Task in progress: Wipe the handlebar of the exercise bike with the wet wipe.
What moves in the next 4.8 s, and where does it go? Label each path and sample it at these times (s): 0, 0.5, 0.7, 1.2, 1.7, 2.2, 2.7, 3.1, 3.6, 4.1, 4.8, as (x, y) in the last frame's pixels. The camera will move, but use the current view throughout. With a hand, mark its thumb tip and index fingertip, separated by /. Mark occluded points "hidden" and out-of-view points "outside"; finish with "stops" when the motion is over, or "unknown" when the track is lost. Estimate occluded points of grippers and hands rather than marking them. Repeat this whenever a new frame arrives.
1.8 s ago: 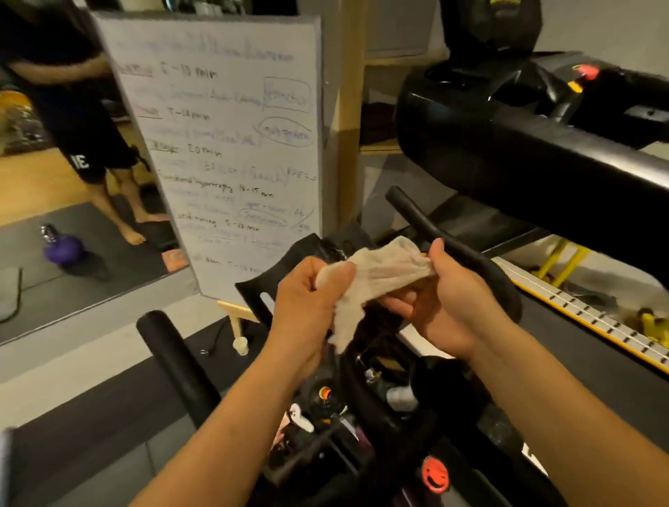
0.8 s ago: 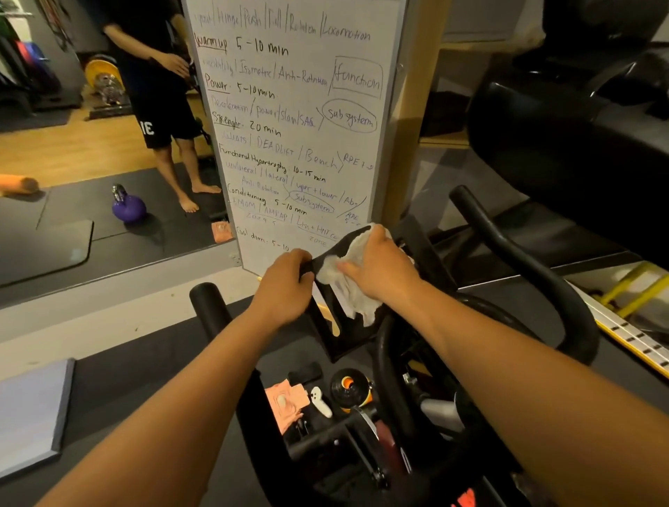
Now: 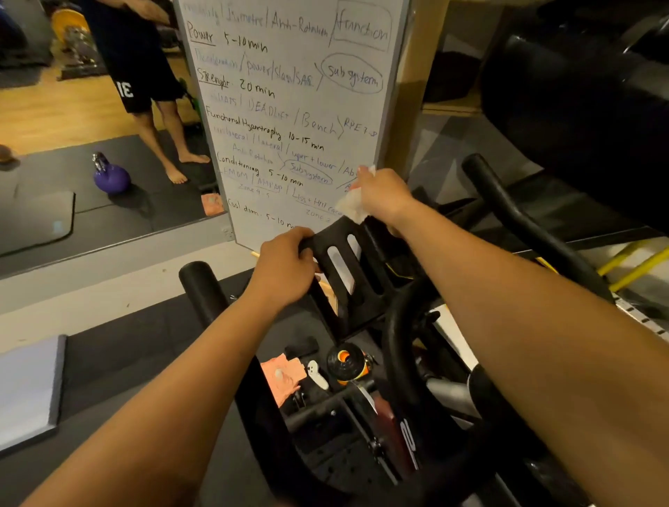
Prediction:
white wet wipe: (354, 203) (388, 195) (413, 241) (393, 212) (394, 215) (430, 262) (403, 208) (356, 285) (329, 310) (335, 298) (325, 308)
left hand: (301, 249)/(317, 235) (303, 247)/(320, 235) (304, 247)/(320, 234) (304, 248)/(319, 235) (303, 247)/(319, 234) (303, 247)/(321, 236) (302, 249)/(318, 236) (306, 241)/(318, 239) (289, 243)/(302, 249) (291, 249)/(301, 248) (289, 247)/(292, 247)
right hand: (358, 171)/(356, 184) (397, 219)/(379, 220) (436, 259)/(433, 274) (393, 223)/(398, 234) (398, 222)/(389, 210) (426, 257)/(434, 256) (406, 214)/(404, 210) (374, 272)/(357, 275) (330, 315)/(332, 328) (332, 300)/(333, 315) (348, 315)/(351, 320)

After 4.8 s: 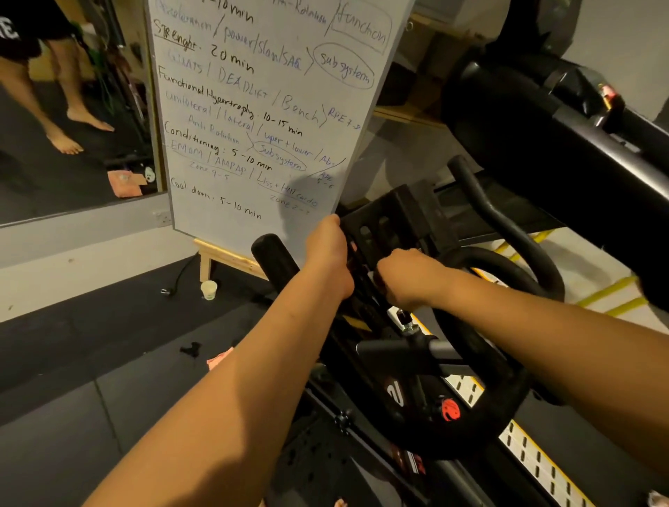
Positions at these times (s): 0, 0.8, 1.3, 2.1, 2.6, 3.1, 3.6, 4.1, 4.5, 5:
white wet wipe: (371, 281) (367, 292) (361, 246) (421, 207) (401, 204) (444, 237) (473, 310) (507, 321) (490, 304) (497, 339)
left hand: (344, 224)/(352, 223) (360, 287)/(373, 231) (363, 279)/(378, 250) (406, 293)/(379, 241) (408, 292)/(383, 241) (409, 290)/(381, 241) (460, 291)/(474, 264) (500, 335)/(506, 345) (430, 269)/(443, 267) (528, 348)/(476, 295)
right hand: (387, 287)/(392, 291) (365, 275)/(366, 273) (371, 268)/(365, 265) (429, 197)/(442, 203) (422, 229)/(416, 224) (468, 235)/(466, 246) (490, 332)/(477, 344) (502, 319)/(502, 323) (501, 277)/(489, 300) (528, 284)/(529, 294)

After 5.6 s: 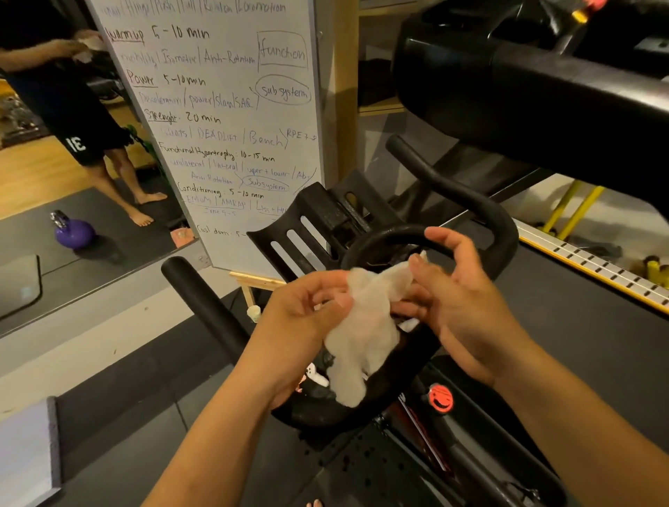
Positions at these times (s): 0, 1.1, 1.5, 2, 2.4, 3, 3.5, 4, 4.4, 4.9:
white wet wipe: (365, 322) (375, 319) (365, 257) (384, 244) (399, 234) (459, 253) (430, 351) (473, 362) (492, 344) (481, 335)
left hand: (348, 300)/(360, 280) (343, 303)/(342, 297) (335, 250)/(332, 237) (480, 226)/(482, 217) (366, 229)/(374, 205) (434, 253)/(433, 244) (409, 355)/(425, 344) (466, 452)/(458, 430) (455, 433)/(452, 357) (490, 363)/(485, 332)
right hand: (405, 263)/(418, 231) (365, 300)/(374, 295) (366, 228)/(376, 230) (499, 247)/(503, 233) (418, 219)/(415, 206) (477, 223)/(477, 225) (426, 400)/(426, 354) (487, 358)/(500, 364) (496, 312)/(486, 305) (483, 358)/(479, 332)

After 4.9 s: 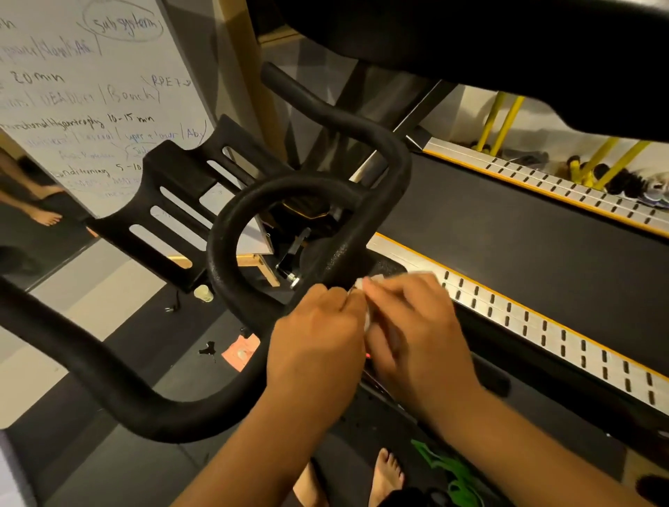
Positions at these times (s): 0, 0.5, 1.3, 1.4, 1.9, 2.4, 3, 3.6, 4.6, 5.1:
white wet wipe: (367, 287) (373, 263) (372, 267) (329, 383) (349, 338) (322, 231) (177, 424) (233, 391) (186, 423) (104, 393)
left hand: (378, 315)/(372, 282) (310, 277)/(311, 252) (317, 274)/(320, 253) (315, 274)/(320, 253) (247, 265)/(260, 244) (161, 359)/(183, 359) (148, 394)/(168, 340) (104, 399)/(122, 384) (203, 454)/outside (84, 388)/(108, 381)
right hand: (367, 313)/(366, 284) (372, 272)/(373, 272) (373, 302)/(372, 294) (343, 405)/(335, 394) (340, 384)/(335, 353) (328, 230)/(328, 218) (181, 444)/(127, 449) (226, 450)/(232, 394) (203, 422)/(193, 410) (101, 367)/(103, 374)

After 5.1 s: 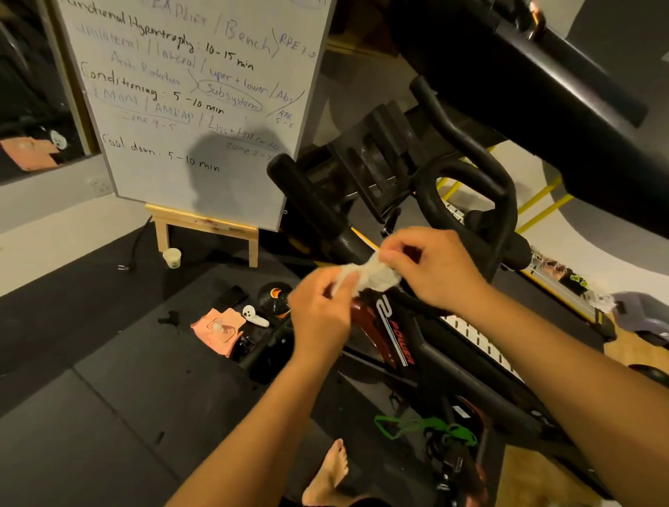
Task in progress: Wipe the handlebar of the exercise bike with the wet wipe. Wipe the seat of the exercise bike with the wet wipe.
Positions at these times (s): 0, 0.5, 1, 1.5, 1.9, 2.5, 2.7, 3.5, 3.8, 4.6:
white wet wipe: (370, 276) (277, 182) (417, 296) (624, 409) (570, 424) outside outside outside outside outside
left hand: (351, 270)/(356, 271) (270, 184)/(280, 203) (428, 322)/(425, 352) (618, 414)/(600, 416) (544, 382)/(554, 388) (659, 372)/(668, 385) outside outside outside outside
right hand: (380, 254)/(380, 259) (297, 162)/(298, 164) (432, 285)/(429, 283) (652, 400)/(641, 398) (591, 441)/(573, 431) outside outside outside outside outside

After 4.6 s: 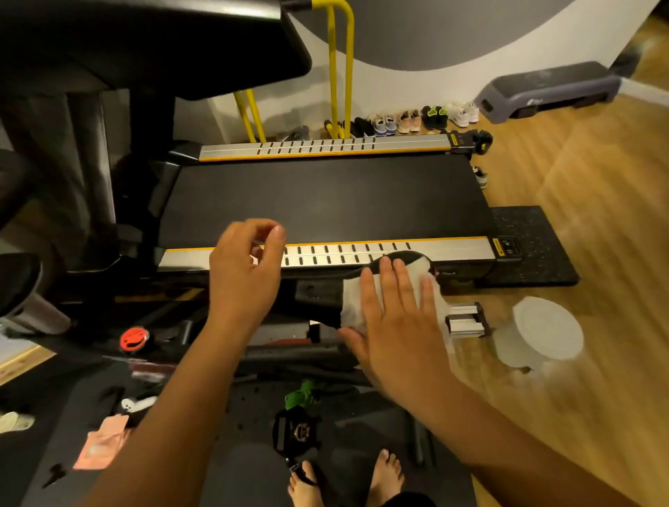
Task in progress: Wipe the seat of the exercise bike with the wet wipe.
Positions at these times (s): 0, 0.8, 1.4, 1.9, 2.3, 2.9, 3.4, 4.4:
white wet wipe: (392, 296) (399, 291) (410, 278) (392, 281) (274, 278) (405, 288) (318, 292) (337, 324)
left hand: (277, 229)/(284, 233) (223, 212)/(265, 228) (229, 212)/(267, 231) (227, 216)/(265, 235) (231, 217)/(268, 237) (240, 216)/(270, 237) (245, 227)/(268, 245) (302, 325)/(321, 325)
right hand: (344, 317)/(365, 274) (362, 304)/(384, 266) (363, 305)/(382, 267) (396, 281)/(412, 246) (269, 270)/(294, 288) (401, 318)/(405, 288) (328, 325)/(330, 288) (338, 309)/(347, 303)

